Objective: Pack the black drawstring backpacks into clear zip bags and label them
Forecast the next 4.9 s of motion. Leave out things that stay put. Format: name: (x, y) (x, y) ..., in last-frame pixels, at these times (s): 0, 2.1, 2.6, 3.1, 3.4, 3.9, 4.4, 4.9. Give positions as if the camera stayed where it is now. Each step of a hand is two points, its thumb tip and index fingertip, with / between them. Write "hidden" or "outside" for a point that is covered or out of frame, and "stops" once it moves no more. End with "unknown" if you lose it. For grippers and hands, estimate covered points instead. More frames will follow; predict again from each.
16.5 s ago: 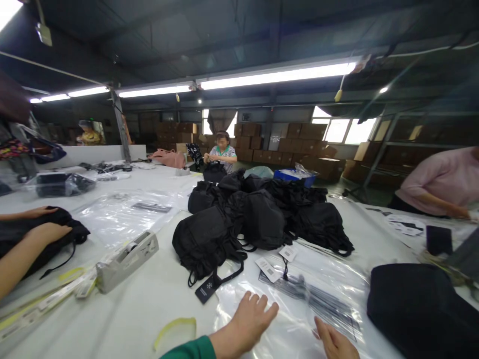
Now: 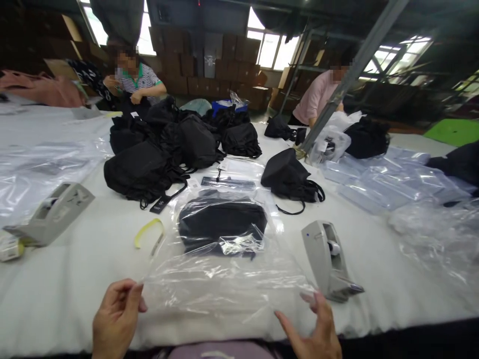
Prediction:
clear plastic zip bag: (225, 254) (230, 216) (226, 244) (222, 257) (223, 257) (219, 256) stops
left hand: (142, 281)/(134, 282) (208, 228)/(219, 225) (214, 225)/(224, 203) (209, 300)/(226, 279) (204, 267)/(216, 260) (196, 289)/(209, 276) (190, 297)/(208, 278) (234, 302)/(245, 276)
right hand: (290, 306)/(322, 288) (256, 243)/(262, 225) (247, 228)/(244, 210) (247, 256)/(241, 264) (253, 254)/(245, 262) (315, 272)/(298, 255) (308, 295)/(287, 290) (294, 297)/(295, 276)

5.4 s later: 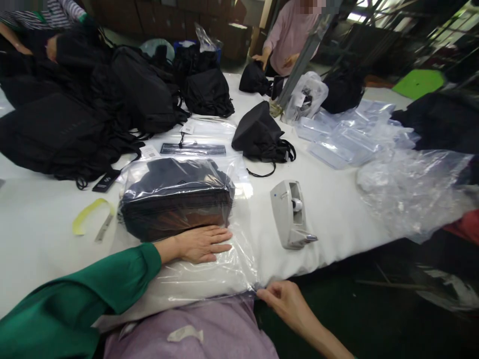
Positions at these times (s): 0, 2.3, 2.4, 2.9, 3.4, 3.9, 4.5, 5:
clear plastic zip bag: (180, 231) (180, 222) (182, 216) (176, 198) (178, 197) (179, 199) (182, 201) (178, 203)
left hand: (218, 262)/(234, 249) (174, 270)/(186, 267) (170, 273)/(184, 263) (116, 218)/(118, 226) (112, 196)/(111, 216) (174, 214)/(166, 200) (170, 192)/(166, 194) (181, 200)/(190, 195)
right hand: (258, 285)/(270, 301) (224, 274)/(208, 256) (225, 263)/(217, 261) (229, 209)/(231, 215) (224, 188)/(232, 196) (224, 190)/(230, 198) (227, 185)/(233, 181) (213, 190)/(216, 165)

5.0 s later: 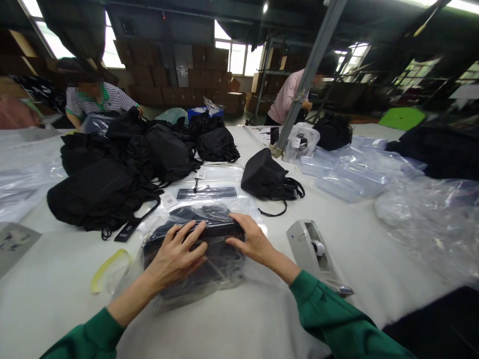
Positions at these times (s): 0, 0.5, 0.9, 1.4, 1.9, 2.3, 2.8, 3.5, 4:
black drawstring backpack: (195, 249) (195, 250) (191, 250) (183, 251) (184, 252) (184, 251) (184, 250) (197, 246) (200, 242)
clear plastic zip bag: (195, 254) (199, 255) (195, 256) (191, 261) (192, 263) (192, 262) (188, 262) (186, 254) (187, 248)
strip of clear tape: hidden hidden hidden (343, 291) (339, 288) (354, 311) (351, 319) (210, 228) (210, 222)
left hand: (196, 251)/(206, 244) (192, 243)/(210, 237) (192, 243)/(209, 238) (184, 250)/(206, 242) (187, 248)/(209, 244) (187, 246)/(209, 243) (189, 247)/(211, 243) (192, 242)/(205, 236) (193, 242)/(205, 235)
right hand: (227, 238)/(228, 213) (253, 214)/(246, 217) (263, 244)/(263, 238) (358, 284)/(347, 289) (343, 286)/(343, 296) (361, 319)/(358, 325) (359, 338)/(359, 349) (219, 240)/(221, 243) (219, 229)/(219, 222)

